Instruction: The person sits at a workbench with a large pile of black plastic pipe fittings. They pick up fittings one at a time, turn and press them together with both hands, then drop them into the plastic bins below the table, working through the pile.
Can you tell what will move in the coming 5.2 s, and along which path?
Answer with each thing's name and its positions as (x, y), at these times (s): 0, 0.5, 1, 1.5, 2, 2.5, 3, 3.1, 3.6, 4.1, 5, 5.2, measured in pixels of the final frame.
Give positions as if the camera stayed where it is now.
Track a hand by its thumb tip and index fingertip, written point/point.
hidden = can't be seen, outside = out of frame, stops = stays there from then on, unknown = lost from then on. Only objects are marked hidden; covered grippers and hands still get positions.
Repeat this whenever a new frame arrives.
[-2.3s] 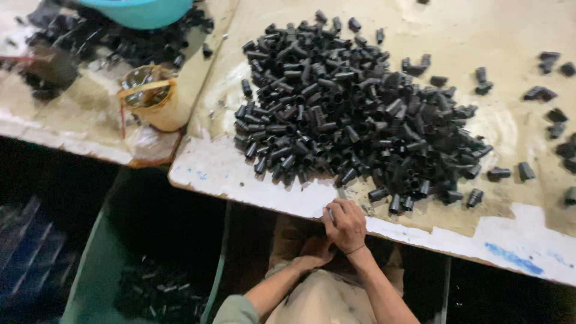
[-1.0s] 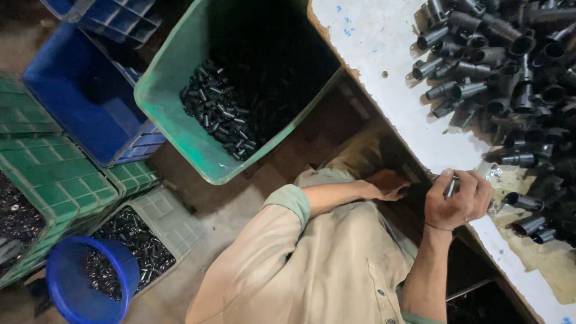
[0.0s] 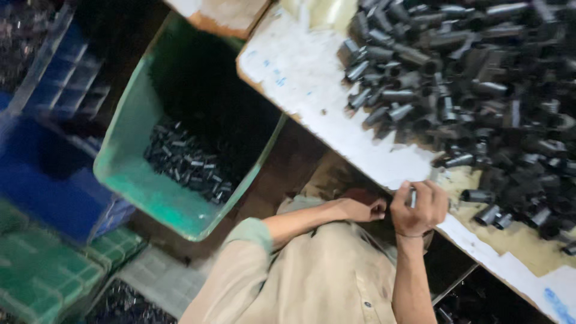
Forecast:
black plastic socket fitting: hidden hidden hidden (483, 162) (453, 178) (439, 193) (438, 197) (439, 198) (437, 197) (461, 208) (436, 203) (439, 207)
black plastic pipe fitting: hidden hidden hidden hidden (424, 156) (426, 161) (437, 186) (439, 188) (442, 194) (440, 193) (437, 193) (445, 201)
left hand: (391, 219)/(388, 211) (413, 118)/(414, 99) (428, 100)/(427, 86) (443, 155)/(447, 125) (433, 168)/(435, 144) (421, 170)/(424, 146) (431, 193)/(435, 185) (435, 195)/(439, 185) (438, 211)/(445, 195) (425, 166)/(426, 160) (426, 197)/(443, 185) (434, 203)/(451, 193)
right hand: (408, 182)/(413, 183) (400, 181)/(407, 182) (427, 169)/(450, 161) (466, 160)/(491, 158) (444, 166)/(453, 167) (433, 180)/(444, 182) (429, 187)/(444, 182) (426, 186)/(444, 183) (426, 184)/(439, 187) (452, 206)/(464, 192) (429, 189)/(439, 194) (437, 191)/(442, 191)

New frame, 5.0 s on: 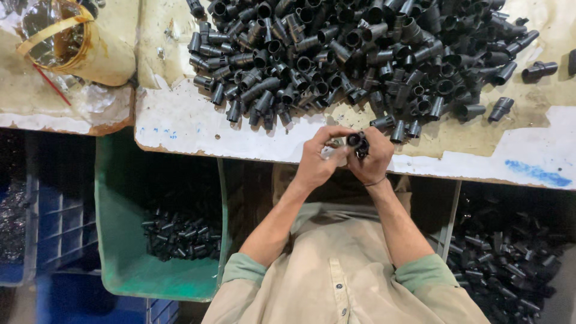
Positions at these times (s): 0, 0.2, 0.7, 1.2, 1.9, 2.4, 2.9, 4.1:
small metal pin: (329, 151) hidden hidden hidden hidden (267, 147) hidden hidden
black plastic pipe fitting: (354, 140) (362, 142) (366, 143) (334, 126) (234, 144) hidden hidden hidden
black plastic pipe fitting: hidden hidden hidden hidden hidden hidden (313, 104) (311, 133)
left hand: (347, 149)/(349, 131) (354, 150)/(356, 134) (359, 154)/(350, 121) (333, 131)/(332, 112) (203, 131)/(223, 118) (279, 136)/(276, 128) (318, 109)/(312, 96) (309, 136)/(306, 125)
right hand: (348, 141)/(359, 140) (354, 138)/(358, 136) (349, 135)/(360, 139) (346, 137)/(356, 139) (352, 129)/(361, 135) (346, 140)/(359, 142) (348, 133)/(360, 137) (343, 135)/(358, 140)

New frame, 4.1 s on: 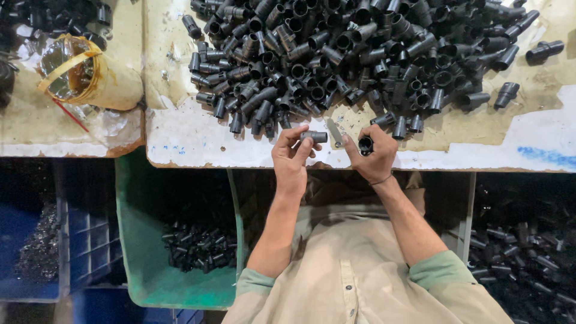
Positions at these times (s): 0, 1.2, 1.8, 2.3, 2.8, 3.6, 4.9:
small metal pin: hidden hidden hidden hidden hidden (321, 125) (325, 142)
black plastic socket fitting: (365, 145) (369, 142) (379, 166) (385, 195) (362, 157) (369, 151) (419, 142)
black plastic pipe fitting: (313, 137) (164, 205) hidden hidden hidden hidden hidden
black plastic pipe fitting: (383, 120) (383, 120) (383, 120) (357, 120) (338, 147) hidden hidden
left hand: (311, 140)/(307, 129) (196, 149)/(213, 139) (365, 133)/(362, 115) (358, 126)/(352, 114) (346, 151)/(346, 141) (330, 119)/(327, 115) (337, 129)/(334, 124)
right hand: (346, 136)/(361, 140) (350, 135)/(363, 137) (371, 156)/(371, 157) (371, 184)/(380, 187) (345, 153)/(351, 134) (351, 143)/(358, 142) (405, 125)/(412, 130)

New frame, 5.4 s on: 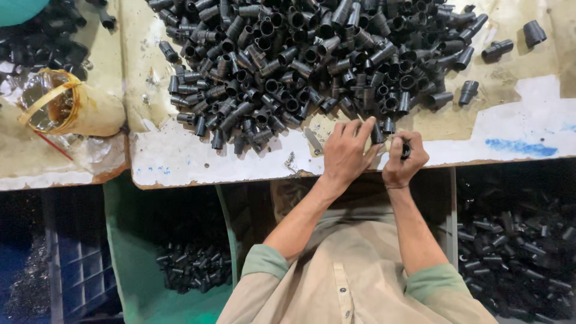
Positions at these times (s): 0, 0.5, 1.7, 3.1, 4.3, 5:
black plastic socket fitting: (405, 149) (381, 151) hidden hidden (399, 155) hidden
black plastic pipe fitting: (376, 133) (366, 140) hidden hidden hidden hidden
black plastic pipe fitting: (389, 126) (389, 126) (389, 126) (392, 145) (399, 144) hidden
left hand: (376, 145)/(371, 118) (351, 142)/(357, 130) (397, 192)/(397, 146) (397, 155)/(392, 134) (346, 144)/(344, 141) (363, 130)/(358, 118)
right hand: (397, 136)/(397, 136) (362, 141)/(376, 137) (364, 150)/(379, 144) (380, 140)/(388, 142) (385, 140)/(389, 145) (493, 219)/(514, 223)

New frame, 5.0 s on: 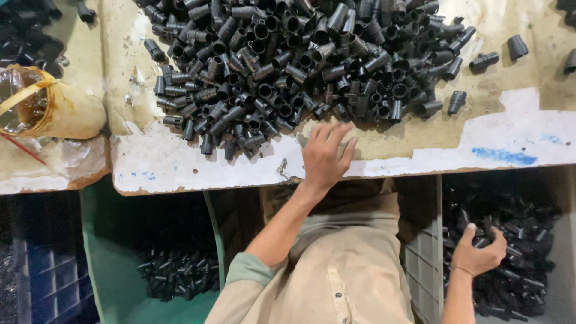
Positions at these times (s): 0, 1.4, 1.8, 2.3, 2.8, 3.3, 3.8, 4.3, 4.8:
black plastic pipe fitting: hidden (307, 142) (319, 147) (325, 150) (326, 149) (322, 149) (318, 150) stops
black plastic socket fitting: hidden (332, 148) (338, 154) (340, 157) (339, 159) hidden hidden hidden hidden
black plastic pipe fitting: hidden hidden hidden hidden hidden hidden hidden (394, 129) (327, 138)
left hand: (355, 137)/(350, 126) (316, 145)/(303, 130) (329, 151)/(318, 135) (333, 152)/(323, 136) (334, 154)/(317, 130) (332, 154)/(321, 136) (330, 152)/(318, 135) (330, 150)/(321, 133) (322, 156)/(314, 149)
right hand: (475, 223)/(493, 226) (322, 154)/(332, 141) (330, 154)/(330, 141) (333, 153)/(329, 140) (331, 155)/(325, 137) (331, 158)/(325, 138) (383, 150)/(407, 127) (386, 133)/(403, 122) (321, 148)/(325, 143)

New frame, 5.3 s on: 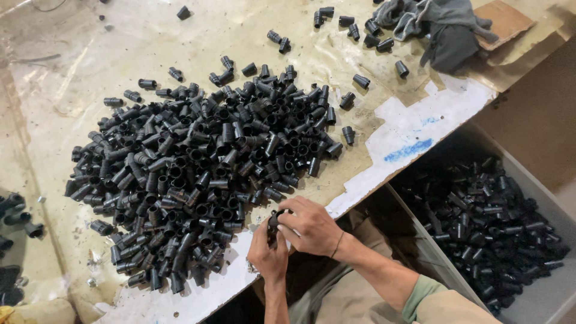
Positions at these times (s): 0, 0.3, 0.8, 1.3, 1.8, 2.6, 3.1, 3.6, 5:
black plastic pipe fitting: (277, 216) (273, 221) (270, 219) (272, 219) (274, 222) (282, 222) (281, 216) (284, 217) (210, 237)
left hand: (279, 229)/(268, 219) (279, 229)/(267, 216) (275, 226)/(263, 214) (276, 230)/(261, 214) (275, 230)/(264, 218) (282, 227)/(269, 215) (281, 227)/(248, 244) (283, 230)/(268, 215) (214, 238)/(192, 234)
right hand: (282, 228)/(283, 221) (278, 235)/(277, 225) (274, 231)/(271, 220) (276, 232)/(273, 220) (274, 234)/(272, 219) (276, 225)/(274, 211) (277, 226)/(281, 212) (279, 226)/(279, 210) (274, 223)/(275, 216)

